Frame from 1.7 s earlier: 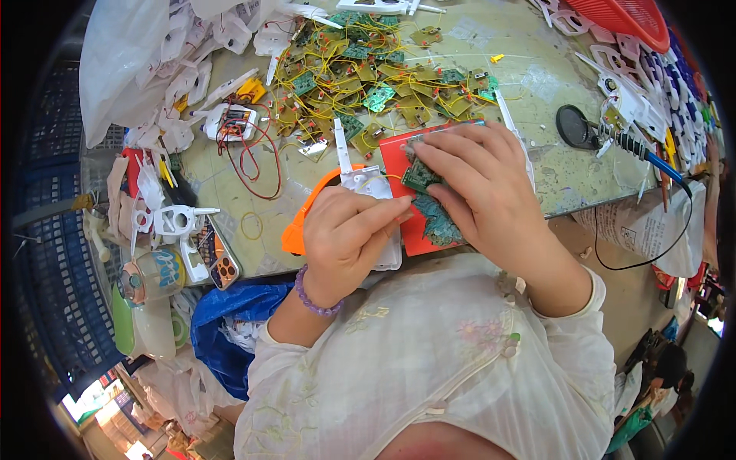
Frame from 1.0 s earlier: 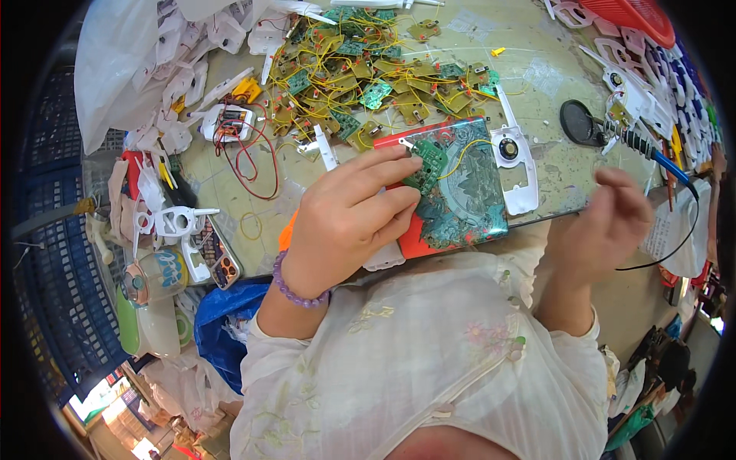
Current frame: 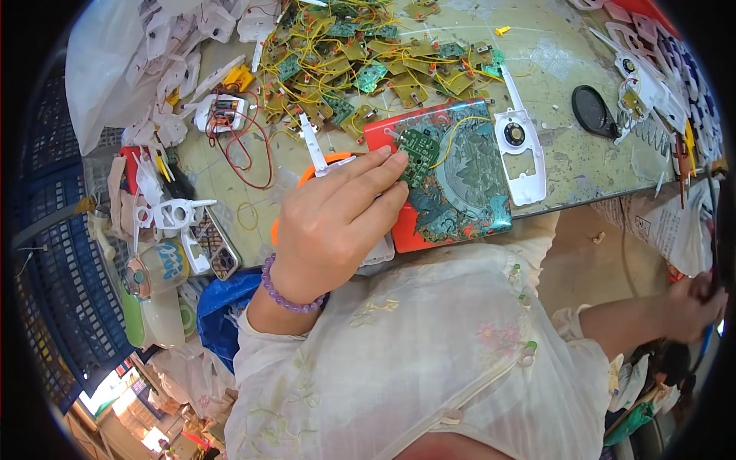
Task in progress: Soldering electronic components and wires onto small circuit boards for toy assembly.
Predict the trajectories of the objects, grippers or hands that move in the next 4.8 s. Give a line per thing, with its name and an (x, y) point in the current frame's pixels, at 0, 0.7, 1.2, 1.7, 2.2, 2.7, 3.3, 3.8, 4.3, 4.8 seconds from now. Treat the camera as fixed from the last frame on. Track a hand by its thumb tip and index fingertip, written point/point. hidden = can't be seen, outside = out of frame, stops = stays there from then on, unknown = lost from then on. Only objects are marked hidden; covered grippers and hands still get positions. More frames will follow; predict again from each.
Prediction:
blue and black soldering iron: (718, 267) (492, 272) (492, 269) (545, 249) (456, 123) (423, 121) (421, 129) (550, 200) (539, 220) (531, 225)
green circuit board with yellow wires: (415, 155) (425, 154) (425, 153) (424, 155) (422, 157) (408, 159) (408, 156) (407, 163) (404, 164) (400, 166)
right hand: (711, 310)/(712, 307) (509, 327)/(531, 314) (508, 319)/(530, 309) (579, 322)/(590, 290) (452, 187)/(446, 161) (446, 185)/(429, 156) (445, 189)/(420, 162) (586, 254)/(601, 217) (590, 251)/(593, 228) (580, 265)/(587, 236)

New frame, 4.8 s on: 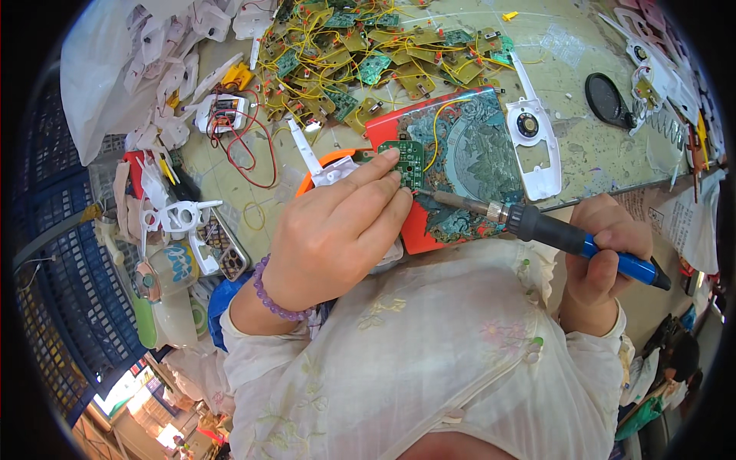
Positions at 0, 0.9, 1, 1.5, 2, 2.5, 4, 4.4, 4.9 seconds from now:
blue and black soldering iron: (544, 228) (530, 238) (522, 248) (536, 257) (721, 234) (675, 136) (688, 151) stops
green circuit board with yellow wires: (405, 163) (408, 162) (408, 162) (408, 163) (397, 163) (410, 160) (315, 231) (315, 221) (316, 210)
white toy front shell with speaker: (532, 138) (532, 138) (532, 138) (532, 138) (532, 138) (532, 138) (532, 138) (532, 138) (559, 127)
left hand: (386, 212)/(400, 194) (390, 212)/(404, 194) (389, 213)/(405, 193) (391, 213)/(407, 192) (381, 214)/(394, 193) (399, 200)/(409, 188) (336, 245)/(324, 196) (338, 236)/(329, 218) (348, 192)/(342, 186)
right hand: (595, 268)/(602, 236) (581, 283)/(595, 254) (564, 304)/(585, 273) (588, 327)/(603, 289) unknown

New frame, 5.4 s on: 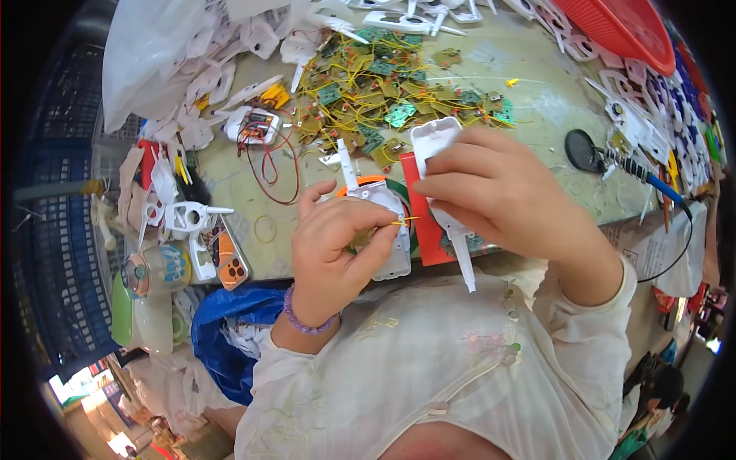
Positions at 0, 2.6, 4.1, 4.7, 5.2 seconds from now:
blue and black soldering iron: (642, 174) (555, 256) (504, 157) (501, 169) (538, 184)
green circuit board with yellow wires: (363, 238) hidden hidden (412, 255) hidden
left hand: (388, 227)/(384, 222) (443, 228)/(441, 224) (442, 228)/(442, 222) (436, 246)/(438, 236) (444, 228)/(440, 231)
right hand: (446, 208)/(428, 186) (607, 319)/(600, 276) (499, 253)/(525, 189) (486, 259)/(512, 210) (562, 269)/(565, 221)

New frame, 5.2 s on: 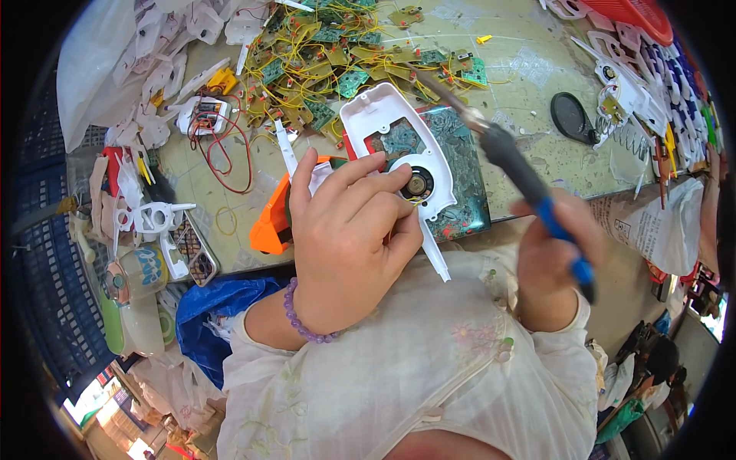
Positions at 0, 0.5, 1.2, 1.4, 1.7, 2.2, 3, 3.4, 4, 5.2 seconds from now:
blue and black soldering iron: (512, 163) (543, 254) (530, 254) (527, 251) (604, 238) (683, 201) (641, 151) stops
white toy back shell with wires: (323, 187) (323, 187) (323, 187) (323, 187) (323, 187) (323, 187) (323, 187) (323, 187) (349, 210) (266, 340)
white toy front shell with speaker: (403, 159) (404, 158) (405, 158) (404, 159) (410, 159) (401, 159) (395, 166) (357, 220) (354, 206) (273, 336)
left hand: (404, 211)/(398, 216) (406, 210)/(397, 216) (406, 211)/(397, 218) (404, 212)/(396, 215) (410, 211)/(403, 212) (400, 208)/(396, 211) (389, 253)/(358, 222) (326, 248)/(317, 239) (302, 192)/(299, 181) (253, 344)/(245, 330)
right hand: (546, 264)/(550, 205) (611, 326)/(594, 281) (597, 319)/(582, 279) (602, 316)/(585, 277) (658, 301)/(646, 272) (708, 217)/(697, 210) (436, 258)/(415, 260) (376, 278)/(335, 290) (301, 133)/(306, 116) (375, 326)/(359, 308)

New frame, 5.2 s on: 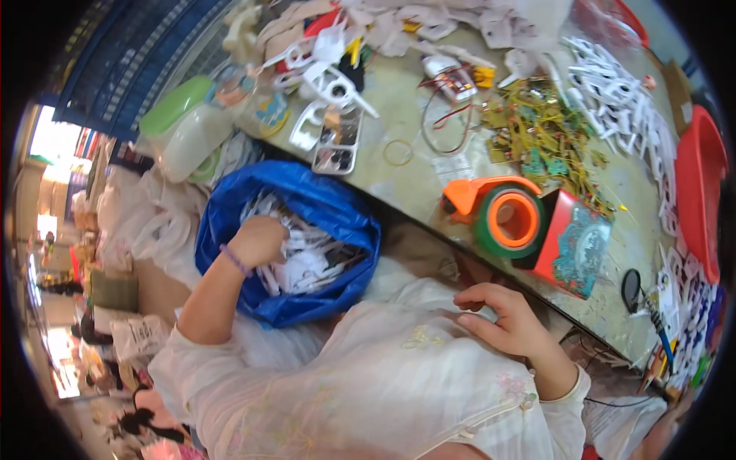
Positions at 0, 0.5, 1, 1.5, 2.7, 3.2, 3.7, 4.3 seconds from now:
white toy back shell with wires: hidden hidden (450, 57) (508, 222) (531, 239) (517, 231) (517, 210) (517, 210)
green circuit board with yellow wires: hidden hidden hidden hidden (584, 208) (574, 234) (567, 237) (566, 236)
left hand: (282, 259)/(286, 242) (402, 52)/(407, 47) (425, 20)/(414, 2) (508, 177)/(514, 133) (574, 214)/(577, 184) (531, 218)/(545, 213) (539, 265)/(551, 255) (544, 237)/(544, 229)
right hand: (464, 321)/(460, 301) (511, 317)/(513, 304) (546, 304)/(551, 294) (613, 250)/(616, 244) (594, 225)/(605, 203) (581, 242)/(585, 229) (540, 288)/(558, 282) (568, 259)/(586, 245)

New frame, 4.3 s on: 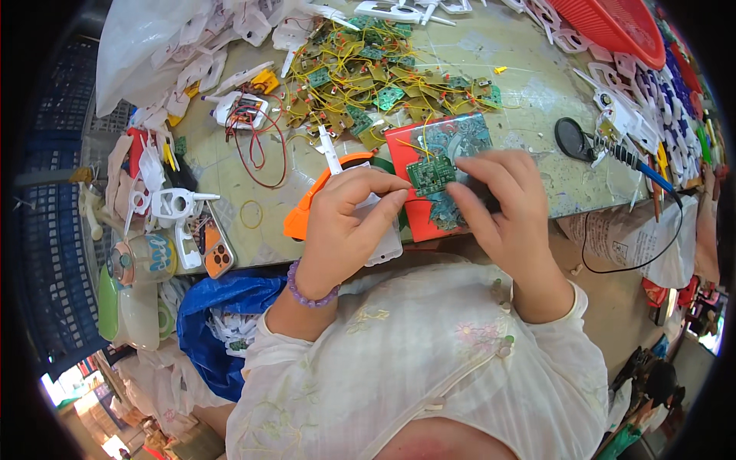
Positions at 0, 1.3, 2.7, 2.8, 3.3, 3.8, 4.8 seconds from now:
blue and black soldering iron: (635, 162) (635, 162) (635, 162) (635, 162) (634, 161) (606, 256) (513, 254)
left hand: (404, 199)/(401, 189) (406, 228)/(409, 211) (408, 205)/(412, 194) stops
right hand: (453, 196)/(461, 167) (435, 231)/(441, 217) (502, 199)/(522, 158) (582, 192)/(595, 179) (652, 162)/(650, 161) (648, 305)/(647, 287) (549, 311)/(546, 285)

